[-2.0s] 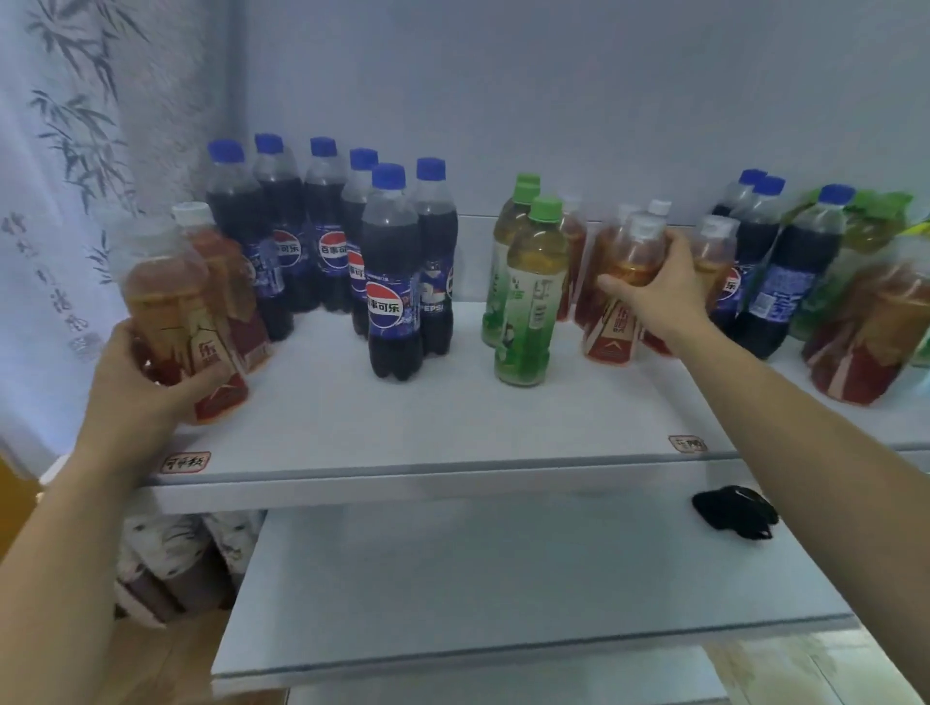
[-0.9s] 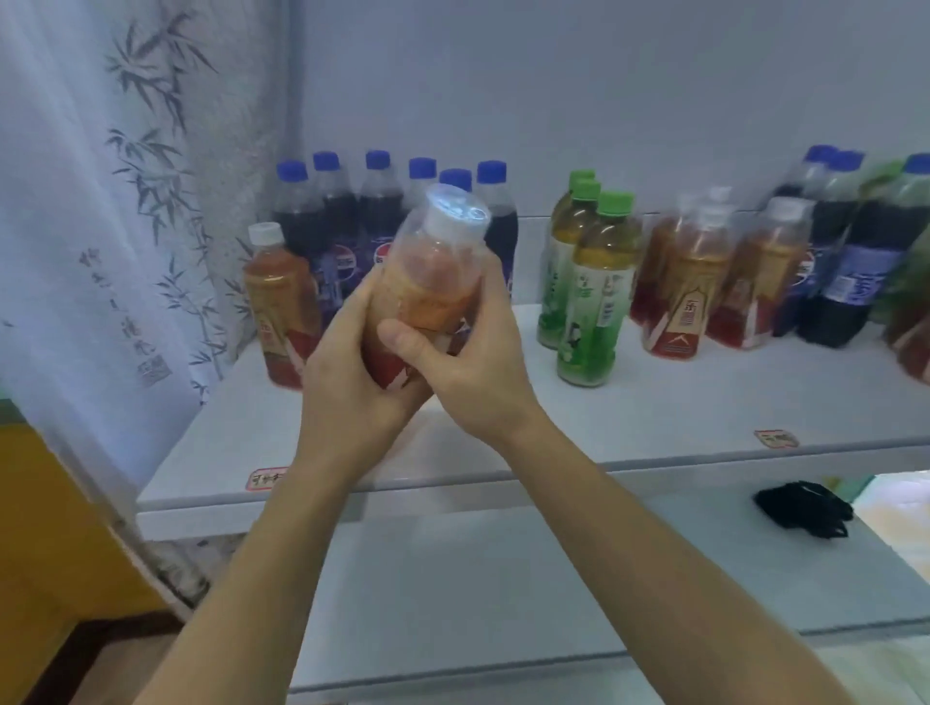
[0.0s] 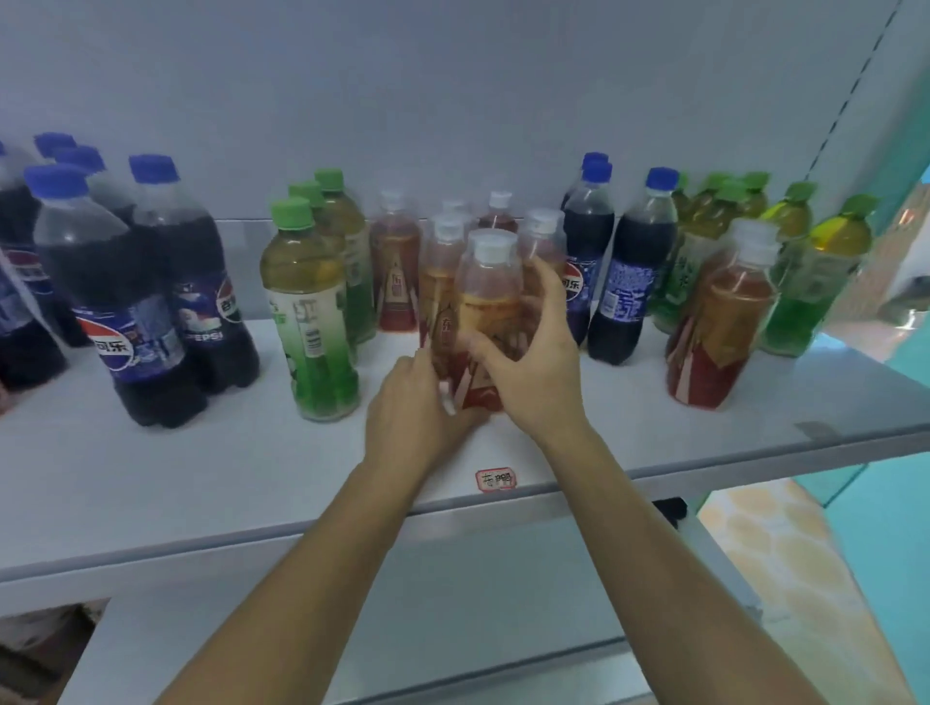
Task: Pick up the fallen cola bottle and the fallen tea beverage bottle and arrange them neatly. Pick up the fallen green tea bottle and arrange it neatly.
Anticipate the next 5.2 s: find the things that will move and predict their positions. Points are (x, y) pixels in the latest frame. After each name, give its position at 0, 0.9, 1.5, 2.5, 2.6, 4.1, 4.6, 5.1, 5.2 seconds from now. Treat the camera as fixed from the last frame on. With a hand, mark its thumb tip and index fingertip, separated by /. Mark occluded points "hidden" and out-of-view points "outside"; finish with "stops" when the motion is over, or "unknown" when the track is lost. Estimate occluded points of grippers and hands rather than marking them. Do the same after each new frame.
amber drink bottle with white cap: (722, 326) (722, 326) (722, 326) (722, 326) (722, 326) (466, 371) (450, 372) stops
amber drink bottle with clear cup cap: (705, 283) (705, 283) (705, 283) (705, 283) (705, 283) (562, 320) (560, 333) stops
green tea bottle: (310, 314) (310, 314) (380, 304) (851, 288) (831, 292) (821, 326) stops
green tea bottle: (334, 262) (334, 262) (334, 262) (334, 262) (334, 262) (334, 262) (334, 262) (297, 221) (294, 186)
left hand: (494, 412)/(446, 369) (411, 389)/(405, 410) (379, 398)/(325, 343) (872, 363)/(823, 324) (851, 361)/(804, 325) (519, 392)/(445, 339) (334, 314)/(266, 291) (337, 302)/(276, 276) (328, 281)/(247, 240)
right hand: (465, 330)/(531, 263) (476, 312)/(465, 284) (429, 223)/(435, 188) (890, 205)/(886, 186) (864, 212)/(861, 194) (566, 328)/(579, 281) (389, 172)/(375, 123) (260, 117)/(267, 120) (276, 32)/(290, 43)

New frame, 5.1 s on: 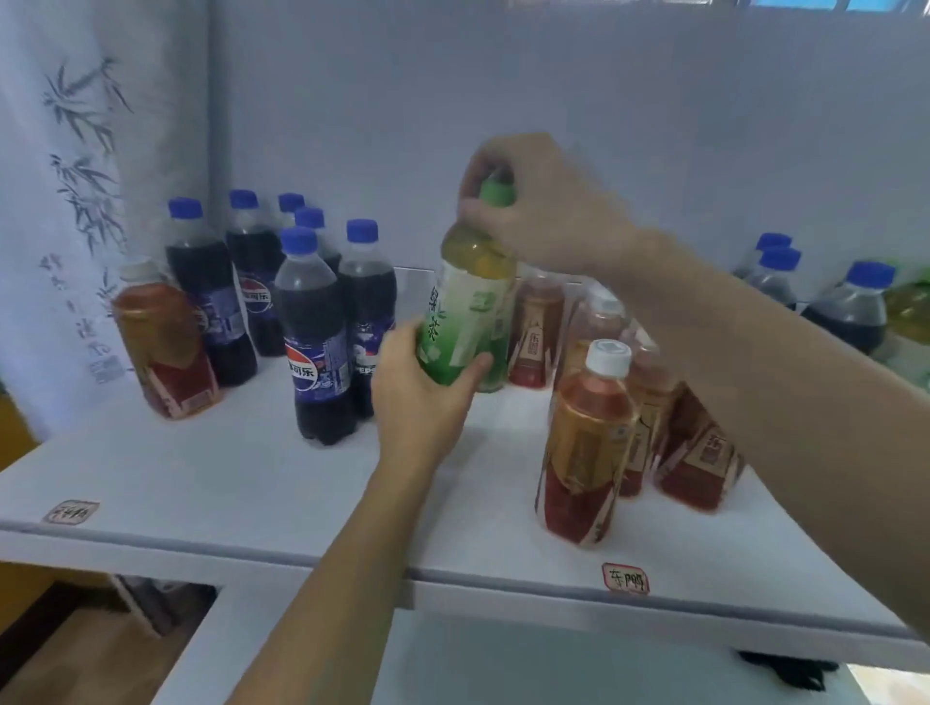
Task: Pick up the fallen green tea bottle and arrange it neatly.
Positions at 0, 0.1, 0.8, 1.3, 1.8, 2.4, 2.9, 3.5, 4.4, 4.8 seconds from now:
green tea bottle: (469, 288) (486, 267) outside outside outside stops
green tea bottle: (499, 299) (499, 299) (499, 299) (499, 299) (499, 299) (490, 322) (568, 223) outside outside outside
left hand: (486, 361)/(437, 329) (491, 348)/(430, 304) outside outside/(917, 425) (897, 328)/(878, 303) (429, 373)/(427, 348) (541, 314)/(472, 216) outside outside/(927, 459) outside
right hand: (462, 203)/(466, 204) (506, 146)/(512, 153) outside outside (925, 235)/(906, 216) (460, 272)/(466, 263) (708, 81)/(692, 82) outside outside outside

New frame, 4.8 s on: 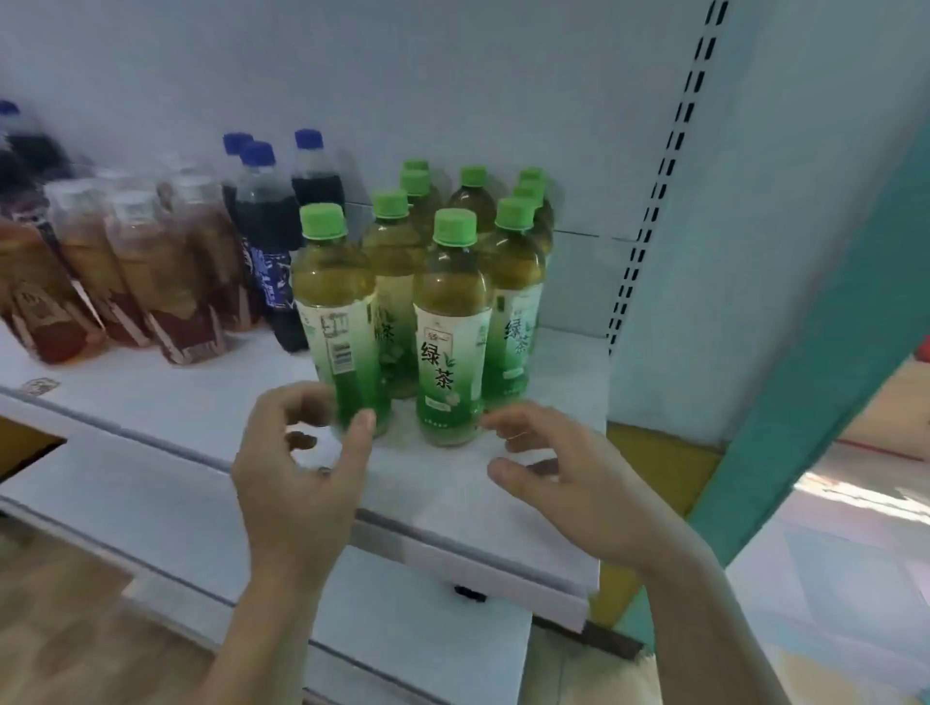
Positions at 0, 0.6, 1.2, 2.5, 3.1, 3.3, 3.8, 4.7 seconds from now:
green tea bottle: (452, 330) (452, 330) (452, 330) (452, 330) (436, 323) (403, 343) (356, 351) (355, 358)
green tea bottle: (510, 302) (510, 302) (510, 302) (510, 302) (507, 306) (489, 312) (435, 324) (426, 333)
green tea bottle: (535, 254) (535, 254) (535, 254) (535, 254) (535, 254) (535, 254) (535, 254) (515, 273)
left hand: (369, 412)/(333, 392) (531, 458)/(535, 431) (613, 386)/(565, 318) (607, 389)/(592, 359) (498, 384)/(426, 327) (450, 404)/(393, 344) (412, 412)/(320, 347) (538, 322)/(492, 282)
right hand: (493, 455)/(481, 418) (534, 404)/(527, 389) (576, 231)/(569, 209) (552, 154)/(526, 156) (491, 234)/(484, 230) (467, 239)/(464, 231) (399, 241)/(397, 217) (503, 194)/(504, 211)

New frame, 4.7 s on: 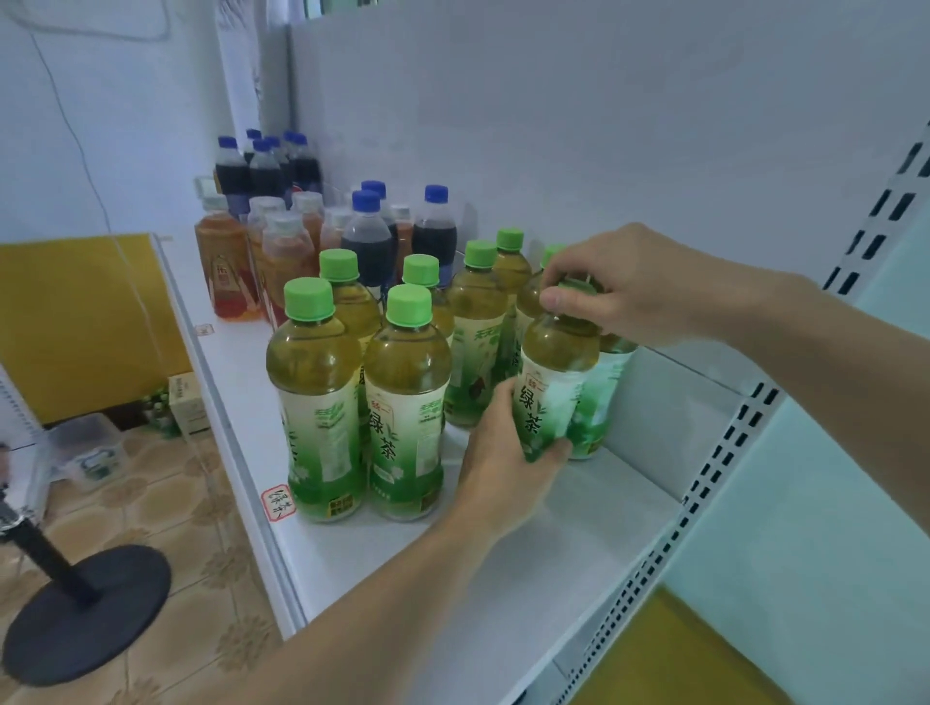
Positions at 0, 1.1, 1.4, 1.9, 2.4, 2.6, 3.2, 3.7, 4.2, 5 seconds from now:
green tea bottle: (405, 407) (405, 407) (405, 407) (405, 407) (405, 407) (405, 407) (405, 407) (405, 407) (405, 407) (464, 358)
green tea bottle: (552, 378) (545, 378) (544, 375) (545, 375) (542, 378) (540, 378) (540, 376) (531, 379) (507, 355) (500, 374)
green tea bottle: (474, 334) (474, 334) (474, 334) (474, 334) (475, 332) (483, 333) (470, 324) (466, 302) stops
left hand: (570, 444)/(536, 377) (557, 444)/(512, 374) (556, 444)/(520, 374) (558, 444)/(524, 373) (552, 445)/(523, 378) (553, 446)/(522, 375) (549, 446)/(520, 376) (541, 435)/(503, 365) (516, 445)/(489, 372) (451, 491)/(449, 490)
right hand: (543, 290)/(550, 308) (490, 213)/(498, 213) (501, 258)/(500, 250) (502, 256)/(506, 253) (462, 272)/(473, 266) (492, 277)/(471, 270) (446, 257)/(460, 256) (507, 305)/(499, 291) (505, 301)/(500, 293) (471, 260)/(478, 238)

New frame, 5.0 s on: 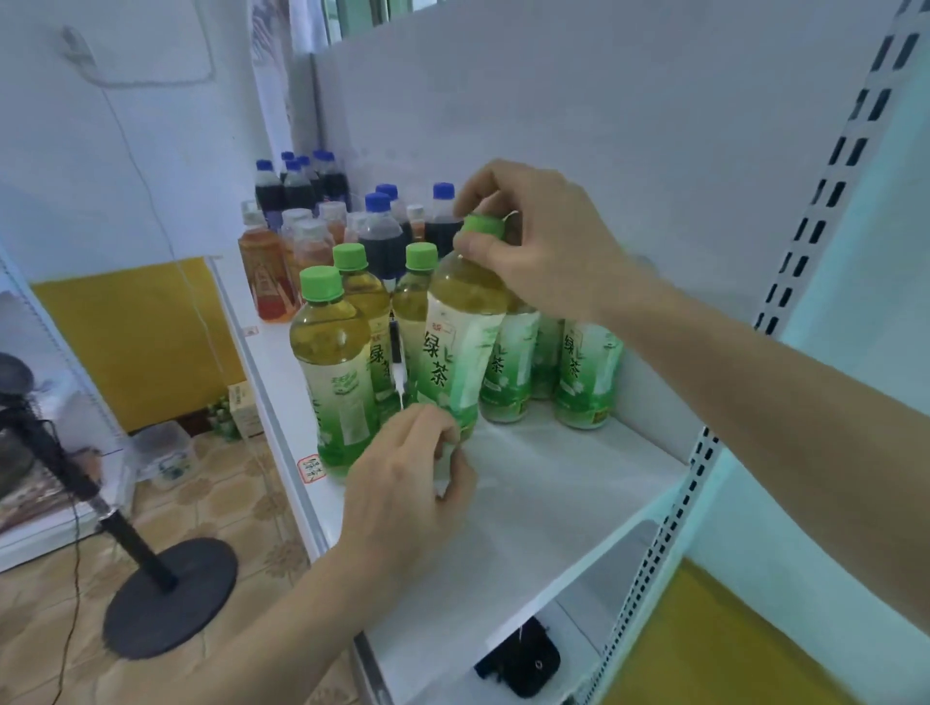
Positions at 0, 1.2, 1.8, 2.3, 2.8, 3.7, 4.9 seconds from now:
green tea bottle: (336, 371) (336, 371) (298, 361) (310, 320) (306, 315) (347, 319) (332, 295)
green tea bottle: (414, 320) (414, 320) (414, 320) (414, 320) (389, 330) (444, 361) (444, 361)
green tea bottle: (366, 317) (366, 317) (366, 317) (366, 333) (375, 336) (367, 336) (312, 307)
green tea bottle: (461, 331) (524, 339) stops
left hand: (454, 449)/(450, 447) (342, 479)/(325, 491) (332, 417)/(305, 350) (340, 378)/(326, 313) (336, 380)/(341, 309) (373, 394)/(402, 335) (396, 387)/(411, 336)
right hand: (452, 239)/(457, 220) (333, 218)/(332, 197) (337, 241)/(323, 258) (348, 270)/(352, 250) (410, 271)/(425, 264) (397, 274)/(419, 274) (370, 229)/(404, 236)

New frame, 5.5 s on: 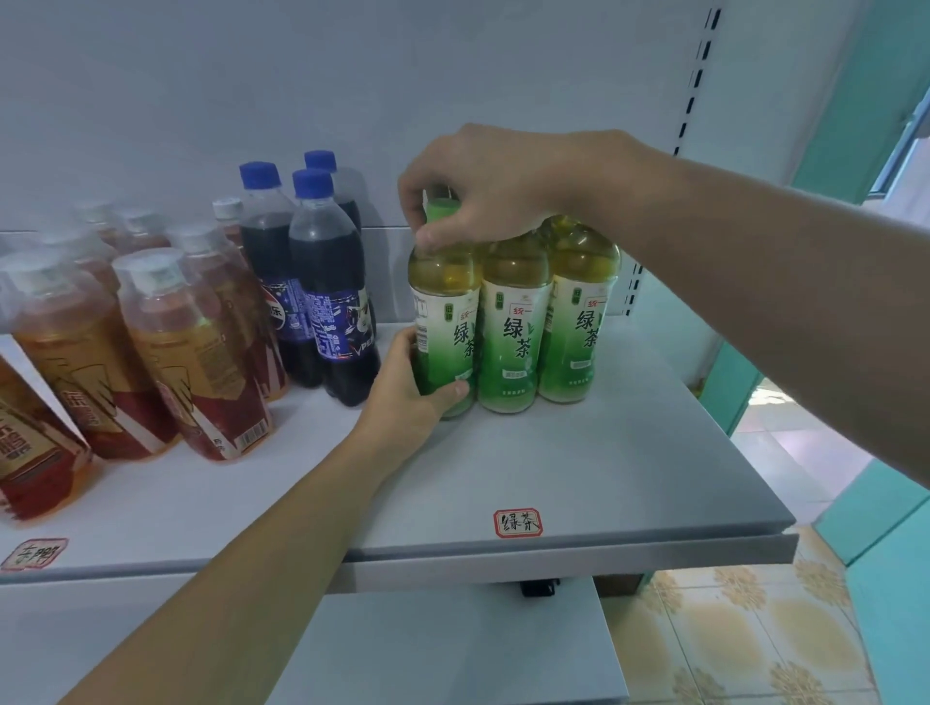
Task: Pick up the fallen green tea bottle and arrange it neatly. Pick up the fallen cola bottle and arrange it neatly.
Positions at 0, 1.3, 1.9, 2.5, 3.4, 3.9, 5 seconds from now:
green tea bottle: (445, 308) (447, 307) (457, 280) stops
Pepsi cola bottle: (333, 289) (333, 289) (333, 289) (347, 337) outside outside hidden
left hand: (462, 391)/(434, 335) (453, 419)/(427, 342) (348, 452)/(356, 425) (378, 425)/(335, 332) outside outside (161, 510)/(179, 501)
right hand: (412, 242)/(422, 233) (589, 359)/(613, 323) (390, 341)/(380, 299) (363, 229)/(365, 201) outside outside (220, 162)/(252, 141)

